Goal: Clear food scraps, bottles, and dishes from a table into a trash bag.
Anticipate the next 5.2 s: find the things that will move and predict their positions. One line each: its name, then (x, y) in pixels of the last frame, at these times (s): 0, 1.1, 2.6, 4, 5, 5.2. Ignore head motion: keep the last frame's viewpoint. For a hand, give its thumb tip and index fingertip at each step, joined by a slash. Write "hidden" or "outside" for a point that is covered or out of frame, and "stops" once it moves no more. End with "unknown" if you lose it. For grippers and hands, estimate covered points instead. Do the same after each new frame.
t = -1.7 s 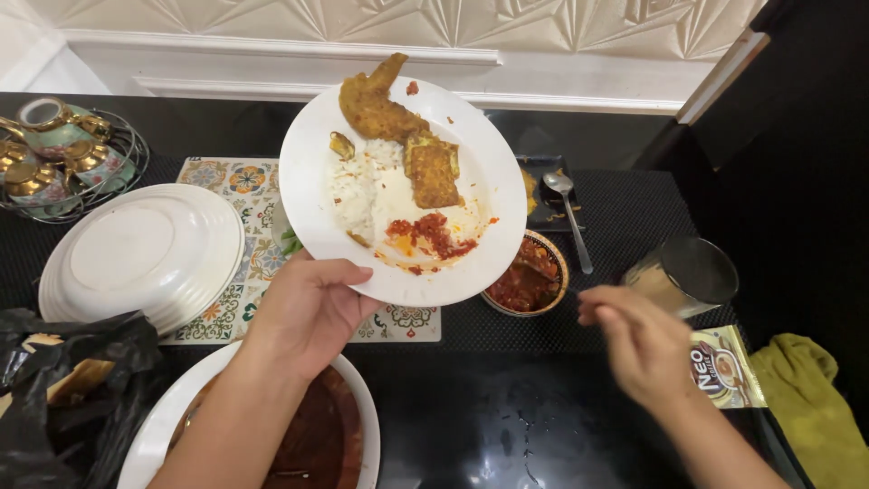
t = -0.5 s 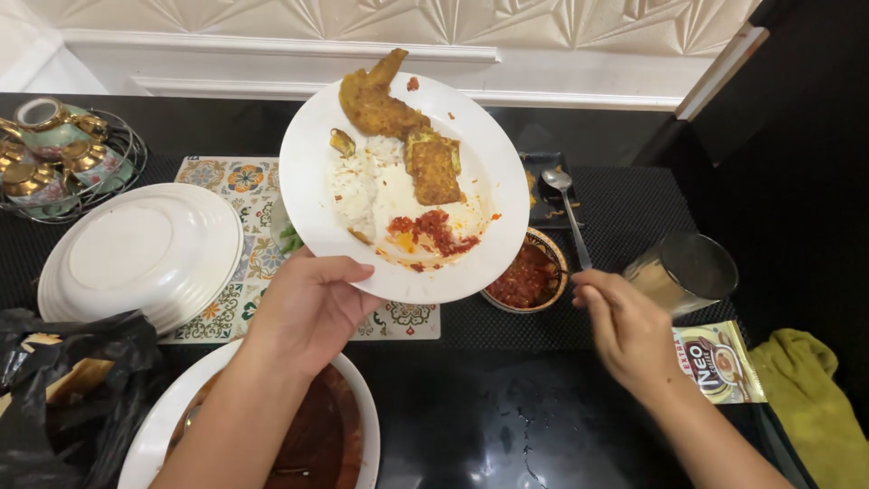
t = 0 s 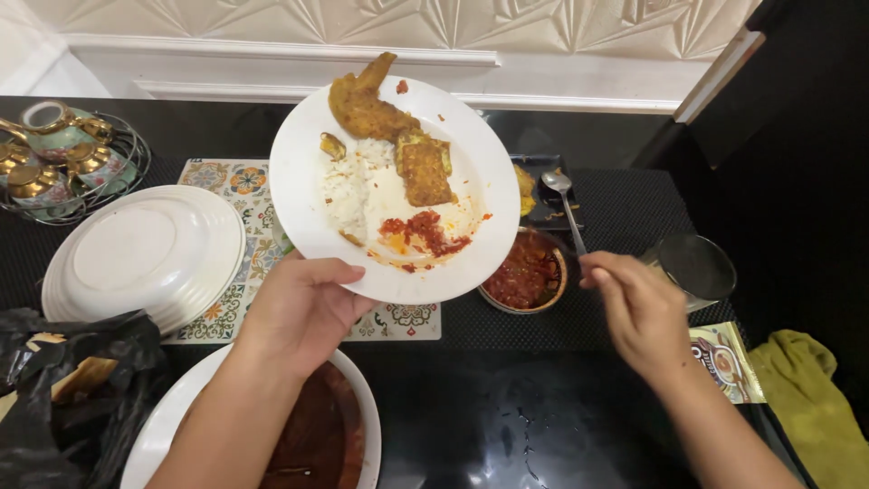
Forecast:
white dinner plate with food scraps: (394, 189) (467, 257) (364, 247) (342, 248) (252, 220) (224, 235)
square fried food piece: (424, 170) (493, 233) (540, 182) (545, 186) hidden hidden
fried chicken wing: (364, 107) (364, 107) (364, 107) (539, 151) (521, 184) (521, 184)
metal chili sauce spoon: (572, 265) (588, 299) stops
left hand: (356, 269)/(370, 225) (400, 319)/(421, 276) (300, 327)/(318, 279) (293, 331)/(310, 281) (193, 350)/(217, 261) (154, 381)/(191, 272)
right hand: (599, 269)/(589, 260) (514, 236)/(522, 215) (555, 175)/(558, 164) (568, 106)/(567, 113) (579, 174)/(586, 158) (538, 313)/(545, 288)

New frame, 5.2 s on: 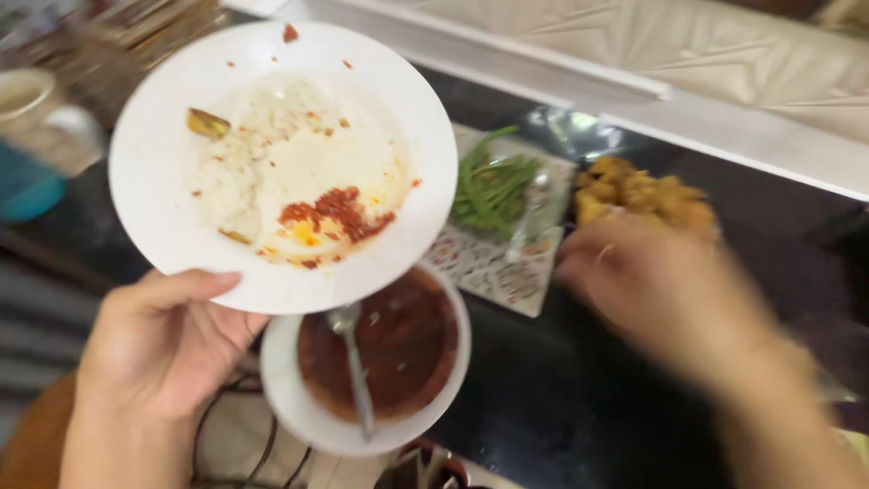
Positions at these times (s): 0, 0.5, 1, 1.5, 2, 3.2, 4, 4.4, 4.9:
white dinner plate with food scraps: (282, 167) outside outside outside (5, 208) (21, 200) (42, 195) (33, 194) (25, 187)
large metal spoon: (354, 364) (241, 381) (82, 224) outside outside (8, 188) outside outside outside
left hand: (223, 277)/(254, 198) outside outside outside outside outside outside outside outside
right hand: (560, 269)/(570, 248) (311, 397)/(328, 389) (216, 230)/(229, 218) (78, 114)/(82, 97) (63, 204)/(65, 190) (133, 191)/(144, 175) (62, 209)/(70, 202) (54, 218)/(60, 212) (61, 220)/(65, 211)

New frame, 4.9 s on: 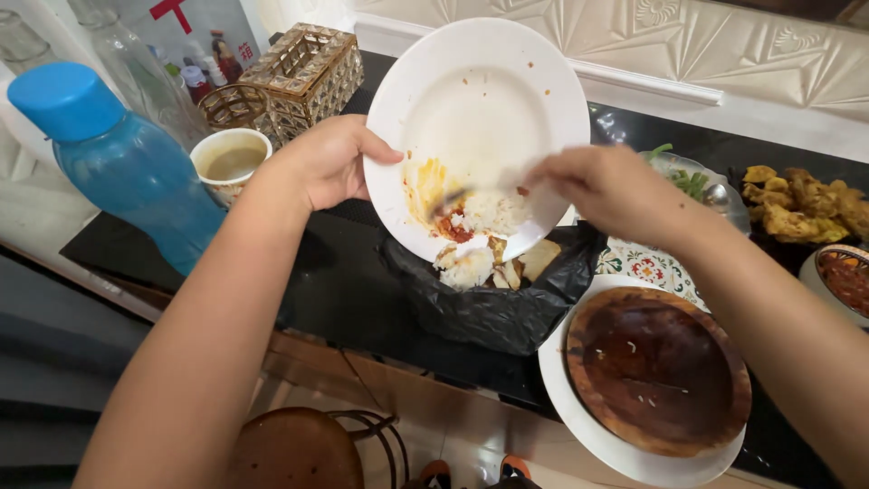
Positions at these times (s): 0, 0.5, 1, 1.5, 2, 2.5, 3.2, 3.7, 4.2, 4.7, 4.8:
white dinner plate with food scraps: (477, 141) (472, 132) (478, 136) (484, 137) (485, 148) (482, 136) (482, 127) (464, 112) (465, 122) (450, 106) (450, 103)
large metal spoon: (482, 190) (531, 170) (532, 205) (522, 164) (507, 197) (505, 233) (511, 208) (530, 188) (535, 82) (525, 203) (522, 178)
left hand: (396, 154)/(418, 140) (389, 151)/(413, 133) (393, 153)/(417, 133) (398, 155)/(421, 137) (400, 161)/(420, 143) (394, 153)/(416, 135) (397, 134)/(417, 123) (376, 126)/(401, 112) (381, 140)/(404, 126) (373, 133)/(396, 117) (371, 129)/(397, 119)
right hand: (548, 176)/(531, 169) (594, 194)/(577, 188) (612, 210)/(593, 195) (584, 196)/(567, 180) (574, 211)/(552, 197) (563, 213)/(540, 205) (573, 211)/(550, 206) (605, 212)/(581, 201) (604, 122)/(582, 108) (586, 181)/(570, 179) (581, 185)/(569, 186)

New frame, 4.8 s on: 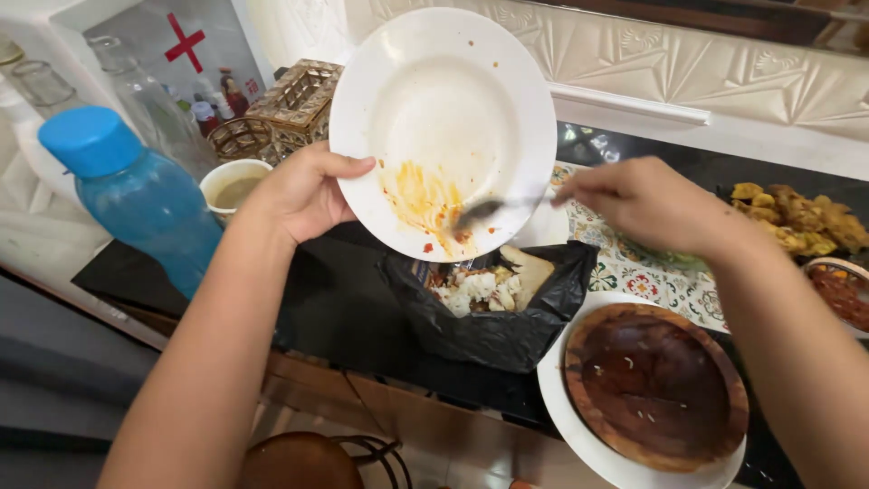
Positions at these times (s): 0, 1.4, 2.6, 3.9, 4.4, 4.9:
white dinner plate with food scraps: (443, 134) (556, 212) (745, 411) (779, 441) stops
large metal spoon: (513, 202) (789, 461) stops
brown wooden bowl: (656, 387) (656, 387) outside (795, 441) stops
Neo coffee sachet: hidden outside outside outside outside (554, 294)
left hand: (370, 161)/(393, 150) (482, 252)/(498, 204) (721, 428)/(708, 411) (709, 418)/(654, 371) (459, 316)/(439, 285) (393, 253)/(375, 233)
right hand: (568, 208)/(558, 209) (755, 395)/(745, 392) outside outside outside (539, 233)/(537, 216)

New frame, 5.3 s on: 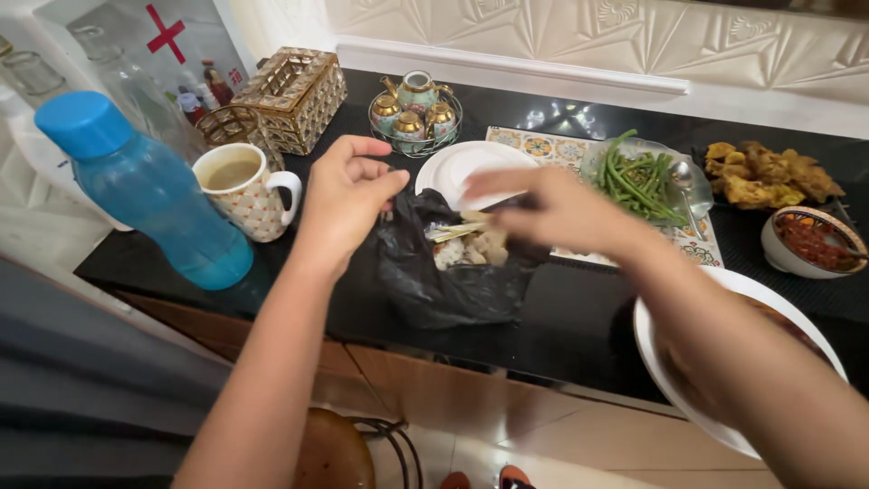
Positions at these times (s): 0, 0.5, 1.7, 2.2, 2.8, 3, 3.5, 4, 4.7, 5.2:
black plastic trash bag: (455, 261) (467, 236) (477, 259) (488, 279) (489, 282) (489, 286) (489, 286) (499, 272) (502, 275) (508, 268)
left hand: (403, 178)/(388, 153) (421, 167)/(407, 134) (477, 236)/(465, 177) (496, 223)/(494, 214) (482, 221)/(487, 219) (481, 225)/(490, 224) (488, 253)/(498, 252) (489, 251)/(505, 227) (487, 261)/(499, 255) (492, 265)/(509, 254)
right hand: (489, 222)/(473, 200) (519, 181)/(505, 151) (503, 208)/(501, 201) (528, 217)/(515, 199) (501, 246)/(512, 197) (492, 257)/(504, 200) (511, 253)/(496, 232) (520, 229)/(498, 217) (532, 227)/(522, 220) (536, 229)/(526, 224)

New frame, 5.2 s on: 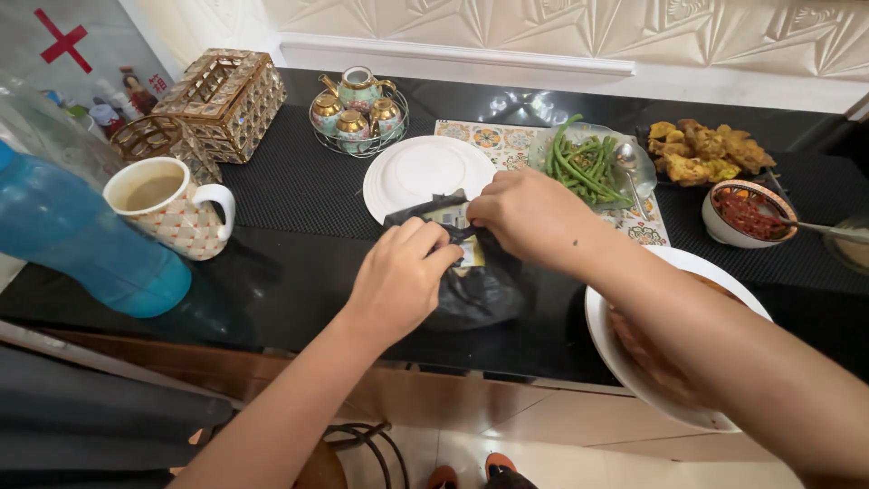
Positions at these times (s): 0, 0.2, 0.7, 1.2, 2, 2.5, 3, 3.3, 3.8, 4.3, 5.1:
black plastic trash bag: (460, 266) (459, 267) (477, 246) (455, 255) (462, 282) (458, 281) (462, 280) (460, 265) (465, 274) (472, 261) (505, 277)
left hand: (441, 266)/(457, 253) (442, 269)/(454, 262) (434, 282)/(447, 274) (428, 319)/(442, 309) (468, 230)/(466, 226) (460, 224)/(467, 219) (450, 255)/(455, 247) (452, 237)/(452, 227) (457, 247)/(462, 236) (437, 257)/(447, 254) (477, 261)/(493, 243)
right hand: (484, 225)/(475, 220) (480, 218)/(473, 213) (510, 192)/(508, 185) (509, 203)/(508, 195) (475, 222)/(474, 216) (467, 249)/(463, 209) (469, 242)/(460, 216) (474, 236)/(458, 213) (475, 239)/(465, 240) (499, 217)/(494, 211) (789, 317)/(771, 313)

